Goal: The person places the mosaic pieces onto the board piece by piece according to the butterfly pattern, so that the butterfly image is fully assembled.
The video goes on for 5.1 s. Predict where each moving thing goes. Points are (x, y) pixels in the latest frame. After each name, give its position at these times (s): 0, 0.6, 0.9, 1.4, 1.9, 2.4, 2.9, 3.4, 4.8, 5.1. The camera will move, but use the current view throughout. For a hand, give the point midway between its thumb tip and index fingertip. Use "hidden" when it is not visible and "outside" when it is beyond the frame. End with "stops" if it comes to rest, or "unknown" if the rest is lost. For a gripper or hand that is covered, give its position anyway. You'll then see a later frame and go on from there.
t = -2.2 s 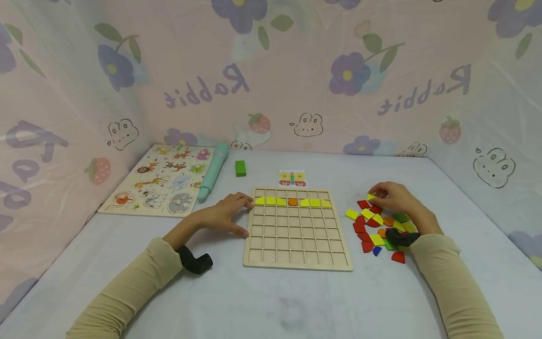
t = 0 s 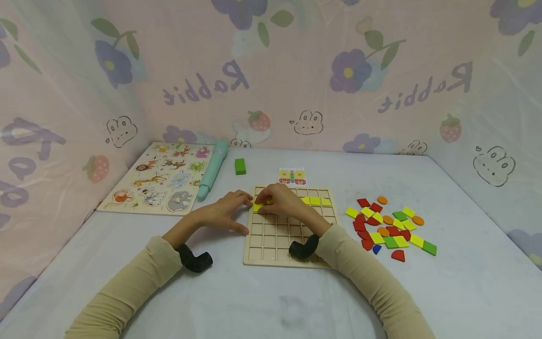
orange round tile: (382, 200) (382, 200) (382, 200) (381, 198) (358, 190) (290, 197) (270, 205) stops
right hand: (258, 208) (320, 194) (371, 191) (382, 200) (360, 193) (291, 200) (270, 207) (270, 209) (353, 214) (349, 210)

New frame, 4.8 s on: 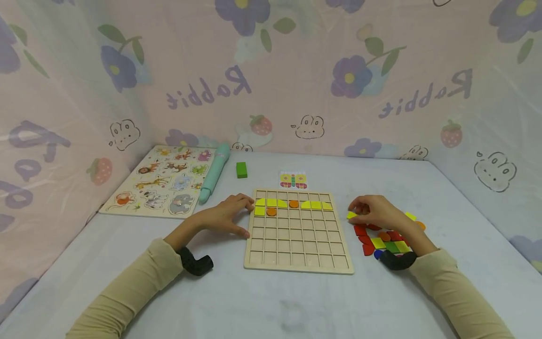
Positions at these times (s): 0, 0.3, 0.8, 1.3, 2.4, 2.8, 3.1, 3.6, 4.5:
yellow square tile: (351, 216) (348, 212) (305, 200) (284, 208) stops
right hand: (354, 218) (350, 214) (307, 203) (285, 210) (283, 213) (309, 204) (361, 205) (403, 215) (399, 217)

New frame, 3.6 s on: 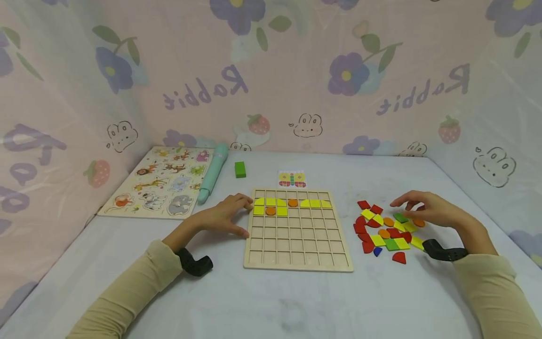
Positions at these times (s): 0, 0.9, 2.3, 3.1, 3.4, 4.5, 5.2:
green square tile: (400, 218) (396, 212) (298, 209) (294, 213) stops
yellow square tile: (368, 214) (368, 214) (368, 214) (368, 214) (368, 214) (368, 212) (363, 201)
right hand: (402, 212) (399, 214) (300, 211) (297, 213) (300, 209) (371, 215) (366, 204)

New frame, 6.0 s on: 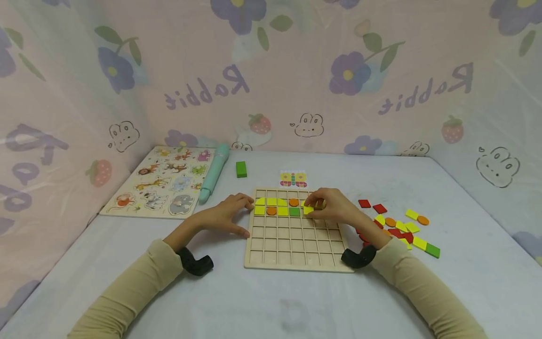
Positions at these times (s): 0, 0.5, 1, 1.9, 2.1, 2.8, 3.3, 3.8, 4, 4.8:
orange round tile: (390, 222) (390, 222) (390, 222) (390, 220) (386, 213) (318, 202) (318, 212) stops
right hand: (309, 212) (307, 213) (345, 197) (392, 222) (387, 215) (320, 203) (320, 213) (320, 213) (320, 213) (393, 201)

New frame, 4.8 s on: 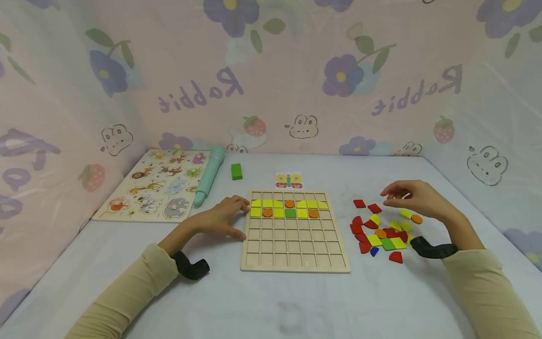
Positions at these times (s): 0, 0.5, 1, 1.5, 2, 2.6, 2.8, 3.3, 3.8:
yellow square tile: (406, 214) (405, 213) (404, 211) (370, 192) (325, 200) (325, 213) stops
right hand: (387, 201) (407, 213) (407, 213) (372, 194) (327, 202) (328, 216) (328, 215) (328, 216) (345, 201)

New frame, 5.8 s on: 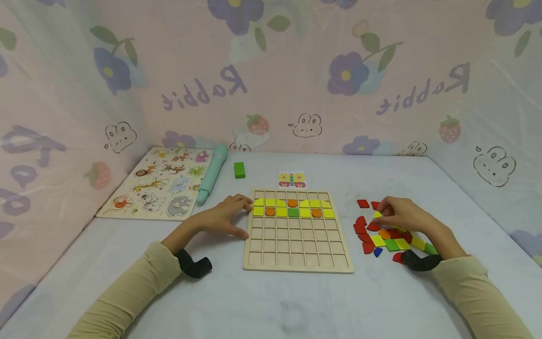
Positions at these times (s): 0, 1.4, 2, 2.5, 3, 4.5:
yellow quarter-circle tile: (378, 215) (258, 219) stops
yellow square tile: (378, 241) (378, 241) (378, 241) (378, 241) (378, 241) (371, 225)
right hand: (380, 220) (260, 222) (259, 223) (264, 217) (339, 209) (374, 228)

